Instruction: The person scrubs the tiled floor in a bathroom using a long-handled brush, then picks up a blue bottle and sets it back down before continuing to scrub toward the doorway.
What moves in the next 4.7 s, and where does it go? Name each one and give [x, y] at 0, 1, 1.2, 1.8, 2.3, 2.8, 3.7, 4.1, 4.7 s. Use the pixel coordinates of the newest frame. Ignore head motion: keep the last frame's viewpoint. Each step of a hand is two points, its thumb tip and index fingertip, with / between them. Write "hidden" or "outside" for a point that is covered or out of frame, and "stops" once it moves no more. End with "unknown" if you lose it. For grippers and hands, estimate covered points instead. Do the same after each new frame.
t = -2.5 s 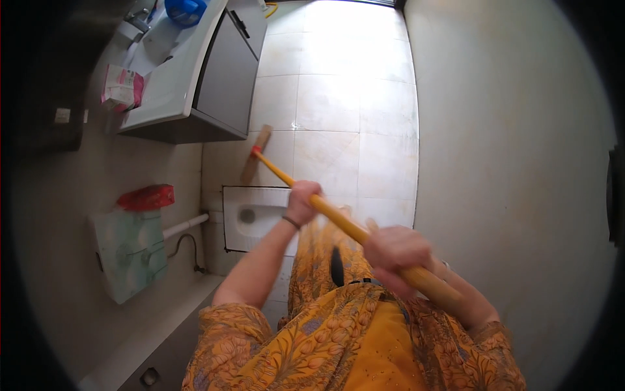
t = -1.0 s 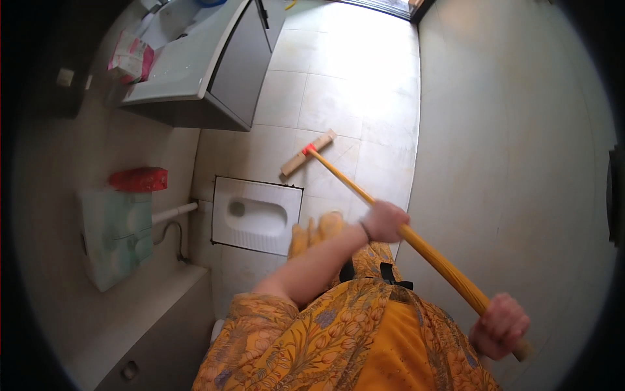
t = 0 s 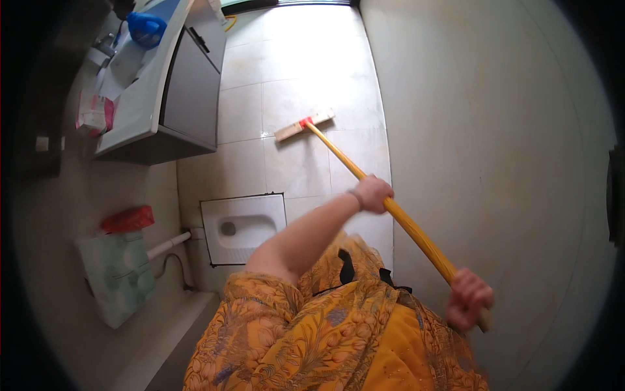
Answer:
long-handled floor brush with yellow handle: [359, 175] [400, 196] [387, 174] [392, 242] [399, 279] [379, 249] [333, 235] [267, 222] [358, 182]
left hand: [386, 208]/[385, 204] [410, 228]/[412, 223] [395, 202]/[393, 198] [385, 252]/[383, 251] [405, 281]/[403, 280] [387, 249]/[386, 249] [377, 246]/[370, 242] [276, 211]/[272, 212] [387, 218]/[387, 217]
right hand: [472, 315]/[470, 309] [482, 328]/[481, 326] [472, 296]/[471, 298] outside/[478, 383] outside [477, 384]/[482, 372] [517, 383]/[515, 366] [366, 289]/[389, 292] [512, 373]/[503, 362]

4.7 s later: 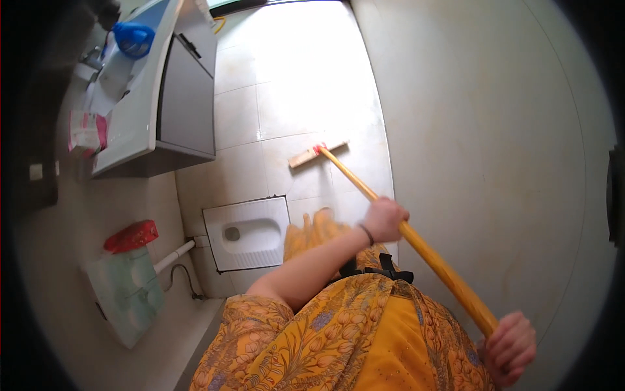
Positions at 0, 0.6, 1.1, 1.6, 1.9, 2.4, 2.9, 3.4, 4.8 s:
long-handled floor brush with yellow handle: [371, 195] [401, 209] [395, 155] [387, 128] [399, 137] [320, 91] [304, 56] [286, 40] outside
left hand: [396, 224]/[397, 223] [413, 243]/[414, 241] [399, 192]/[400, 190] [368, 140]/[366, 138] [405, 176]/[400, 175] [341, 136]/[336, 136] [307, 89]/[304, 89] [293, 69]/[287, 69] [171, 42]/[165, 40]
right hand: [518, 371]/[510, 360] [510, 384]/[505, 377] [520, 301]/[516, 311] [497, 211]/[504, 220] [560, 246]/[549, 248] [507, 123]/[511, 138] [428, 11]/[436, 26] [379, 15]/[389, 27] outside

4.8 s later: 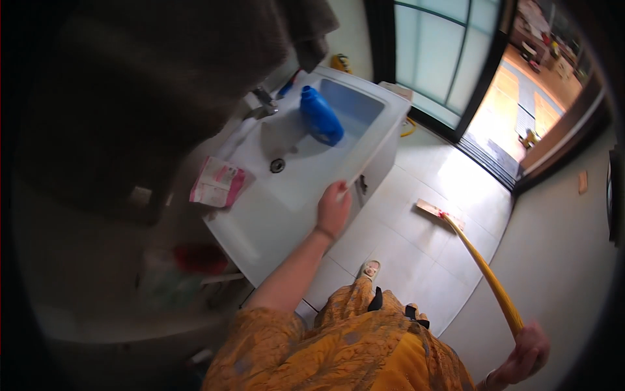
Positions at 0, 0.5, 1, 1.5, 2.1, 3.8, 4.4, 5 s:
long-handled floor brush with yellow handle: [478, 259] [470, 221] [478, 206] [501, 233] [509, 294] hidden [513, 281] [497, 242]
blue plastic detergent bottle: [321, 117] [321, 117] [316, 118] [321, 113] [381, 281] [358, 277] [375, 268] [279, 154]
left hand: [348, 197]/[344, 186] [337, 152]/[328, 142] [333, 121]/[321, 123] [325, 140]/[319, 133] [377, 273]/[372, 279] [355, 287]/[352, 283] [349, 300]/[345, 279] [279, 170]/[273, 163]
right hand: [538, 346]/[525, 354] [555, 306]/[541, 319] [556, 297]/[545, 312] [552, 320]/[541, 332] [523, 372]/[518, 371] unknown

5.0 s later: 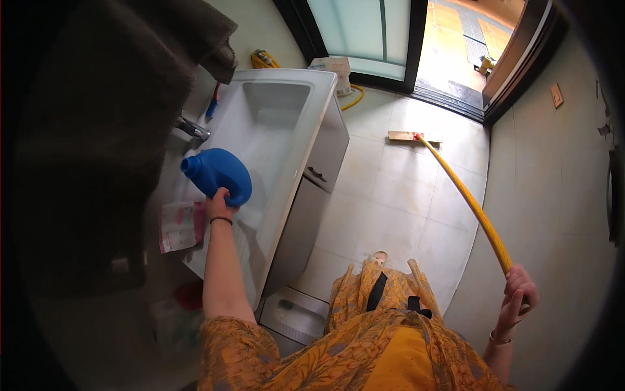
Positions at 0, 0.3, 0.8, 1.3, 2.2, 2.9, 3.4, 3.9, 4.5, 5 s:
long-handled floor brush with yellow handle: [466, 195] [455, 185] [450, 212] [409, 240] [435, 306] [460, 304] [434, 306] [430, 287] [427, 275] [434, 249]
blue plastic detergent bottle: [220, 176] [233, 183] stops
left hand: [226, 190]/[220, 185] [234, 196]/[226, 188] [253, 220]/[236, 212] [403, 233]/[396, 233] [407, 290]/[403, 289] [435, 291]/[433, 291] [409, 289]/[406, 289] [400, 275]/[397, 276] [393, 265]/[392, 264] [396, 235]/[394, 234]
right hand: [521, 290]/[516, 296] [514, 286]/[510, 292] [495, 347]/[501, 343] [474, 324]/[478, 333] [496, 376]/[500, 375] [521, 378]/[518, 381] [500, 366]/[504, 367] [504, 343]/[507, 346] [497, 327]/[502, 332] [500, 300]/[503, 306]

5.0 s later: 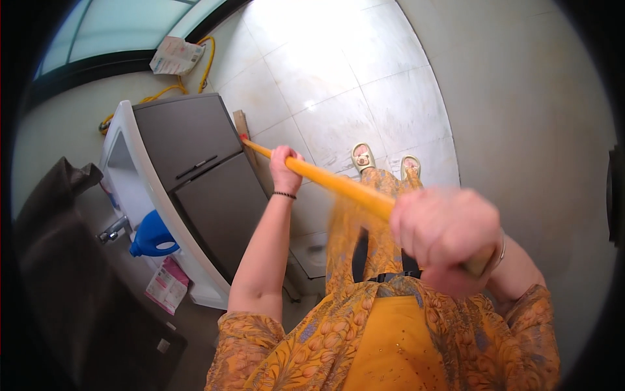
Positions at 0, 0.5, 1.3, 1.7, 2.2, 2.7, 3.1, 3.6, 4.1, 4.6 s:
long-handled floor brush with yellow handle: [308, 171] [380, 159] [340, 218] [385, 221] [351, 222] [344, 221] [386, 229] [381, 238] [373, 214] [334, 247]
left hand: [298, 157]/[293, 160] [372, 149]/[369, 150] [341, 205]/[339, 205] [381, 196]/[378, 197] [349, 192]/[345, 194] [349, 192]/[345, 193] [382, 198]/[378, 199] [379, 208]/[377, 206] [379, 178]/[374, 179] [346, 215]/[342, 216]
right hand: [416, 262]/[445, 256] [584, 278]/[578, 279] [485, 291]/[491, 302] [567, 325]/[557, 331] [509, 338]/[506, 341] [511, 336]/[502, 343] [550, 352]/[539, 360] [545, 357]/[538, 360] unknown

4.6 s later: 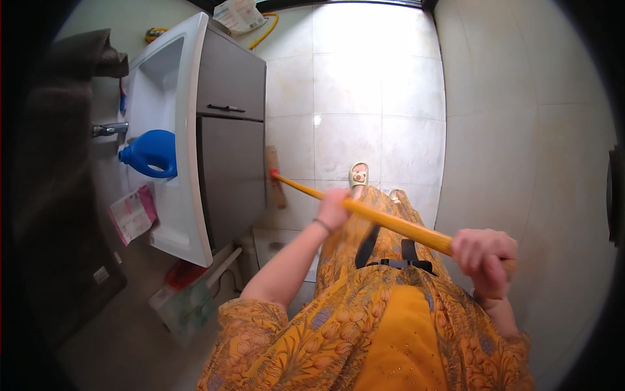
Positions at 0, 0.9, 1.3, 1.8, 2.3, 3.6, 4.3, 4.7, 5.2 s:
long-handled floor brush with yellow handle: [357, 207] [357, 191] [374, 168] [384, 142] [374, 118] [403, 201] [342, 197] [364, 212] [369, 225]
left hand: [352, 202]/[349, 202] [350, 187]/[348, 187] [360, 166]/[358, 166] [362, 140]/[363, 139] [354, 121]/[354, 120] [386, 189]/[383, 188] [330, 184]/[324, 183] [350, 204]/[342, 204] [359, 210]/[352, 210]
right hand: [495, 253]/[489, 271] [534, 222]/[529, 242] [554, 199]/[543, 221] [552, 195]/[544, 217] [527, 161]/[516, 182] [508, 332]/[518, 324] [424, 281]/[444, 281] [466, 302]/[484, 296] [476, 346]/[497, 325]

